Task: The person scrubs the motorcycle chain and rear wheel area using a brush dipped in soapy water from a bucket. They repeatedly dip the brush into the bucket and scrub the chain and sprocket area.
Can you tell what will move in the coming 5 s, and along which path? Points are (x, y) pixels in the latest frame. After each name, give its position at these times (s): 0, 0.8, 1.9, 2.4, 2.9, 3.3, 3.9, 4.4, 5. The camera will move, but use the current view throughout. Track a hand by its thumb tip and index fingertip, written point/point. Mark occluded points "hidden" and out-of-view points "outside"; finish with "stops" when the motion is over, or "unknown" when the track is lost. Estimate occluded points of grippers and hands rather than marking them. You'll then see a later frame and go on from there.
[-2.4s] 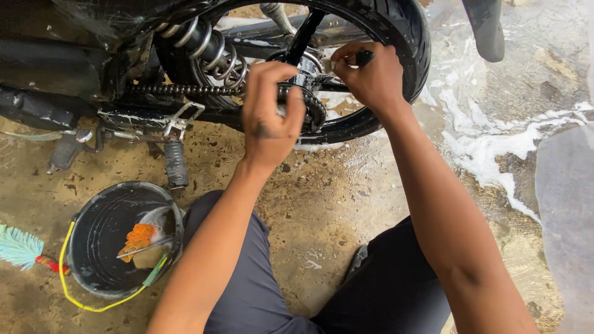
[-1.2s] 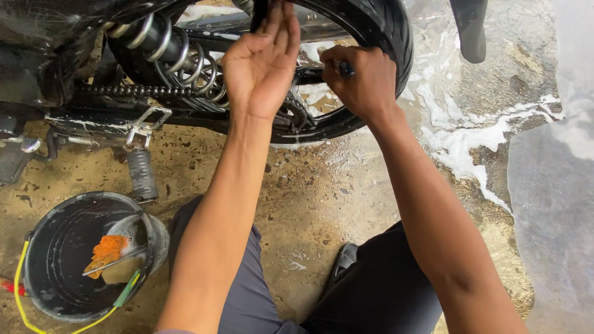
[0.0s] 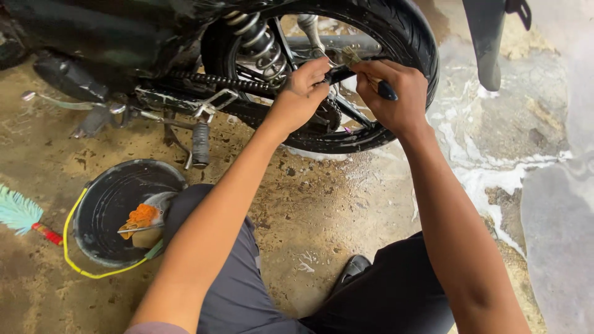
paintbrush with black handle: (368, 75) (156, 170) (172, 212) (169, 210) (150, 201) (178, 153) (378, 97) (423, 78) (405, 78)
left hand: (326, 90)/(328, 59) (119, 198)/(104, 168) (132, 244)/(132, 233) (143, 244)/(146, 228) (138, 229)/(133, 205) (166, 177)/(164, 148) (324, 107)/(346, 77) (338, 93)/(360, 75) (338, 98)/(354, 65)
right hand: (362, 80)/(354, 67) (150, 174)/(134, 175) (173, 210)/(168, 208) (163, 214)/(168, 215) (148, 212)/(144, 208) (168, 166)/(165, 158) (363, 98)/(357, 92) (416, 82)/(409, 74) (398, 82)/(394, 73)

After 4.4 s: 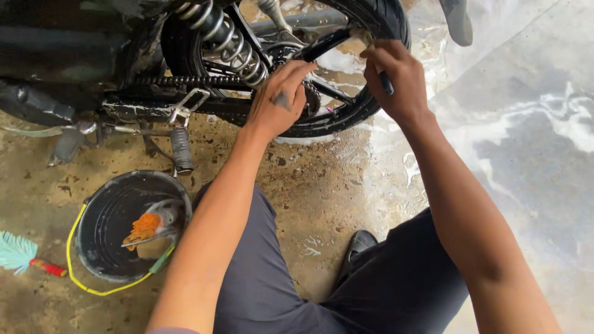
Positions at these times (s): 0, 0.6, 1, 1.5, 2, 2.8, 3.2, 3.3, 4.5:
paintbrush with black handle: (375, 58) (359, 60) (359, 59) (357, 62) (361, 60) (357, 54) (326, 66) (328, 77) (323, 74)
left hand: (297, 86)/(314, 64) (299, 89)/(308, 55) (300, 90)/(306, 55) (299, 90)/(305, 57) (301, 91)/(306, 59) (300, 89)/(306, 58) (298, 91)/(304, 56) (298, 88)/(302, 53) (298, 90)/(299, 51)
right hand: (369, 62)/(362, 56) (354, 65)/(348, 57) (353, 62)/(347, 58) (350, 69)/(344, 59) (354, 60)/(347, 52) (353, 63)/(346, 55) (328, 77)/(319, 71) (324, 78)/(315, 73) (314, 74)/(307, 71)

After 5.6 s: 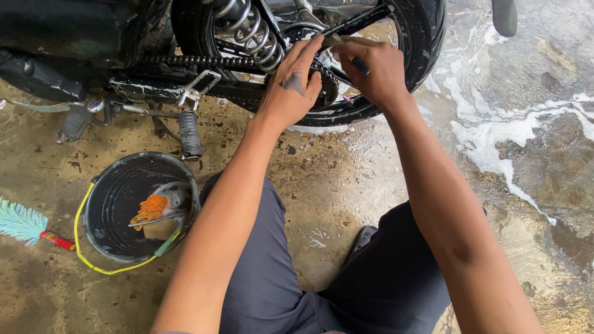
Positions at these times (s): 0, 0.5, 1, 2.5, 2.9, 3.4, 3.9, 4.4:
paintbrush with black handle: (347, 55) (343, 54) (341, 54) (342, 55) (345, 49) (339, 58) (338, 60) (364, 38)
right hand: (343, 55)/(336, 50) (336, 56)/(327, 43) (334, 55)/(328, 52) (331, 53)/(326, 47) (341, 46)/(328, 39) (335, 67)/(324, 57) (332, 63)/(323, 55) (355, 35)/(349, 31)

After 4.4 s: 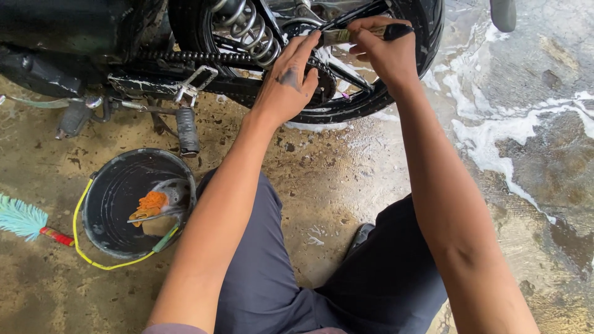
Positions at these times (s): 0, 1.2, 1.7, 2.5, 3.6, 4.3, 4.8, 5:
paintbrush with black handle: (365, 34) (341, 47) (344, 41) (338, 44) stops
right hand: (356, 32)/(350, 28) (338, 50)/(334, 54) (340, 42)/(337, 28) (337, 46)/(334, 34) (337, 47)/(332, 34) (337, 48)/(332, 38) (338, 41)/(337, 31) (338, 46)/(335, 34)

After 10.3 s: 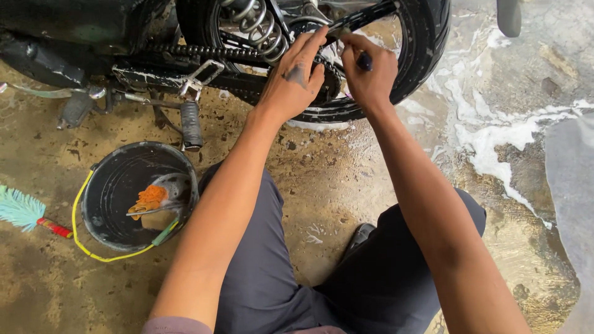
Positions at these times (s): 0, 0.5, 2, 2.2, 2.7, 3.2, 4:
paintbrush with black handle: (353, 49) (353, 49) (363, 38) (352, 27) (215, 77) (174, 154) hidden
black bucket with yellow handle: (138, 197) (138, 197) (138, 197) (138, 197) (138, 197) (138, 197) (145, 208)
left hand: (318, 66)/(325, 25) (318, 69)/(325, 28) (319, 68)/(324, 26) (308, 56)/(304, 13) (163, 120)/(142, 90) (187, 193)/(179, 174) (142, 224)/(110, 208)
right hand: (349, 46)/(343, 38) (349, 46)/(342, 34) (359, 39)/(351, 30) (365, 28)/(353, 27) (215, 89)/(201, 69) (177, 164)/(173, 160) (186, 176)/(163, 154)

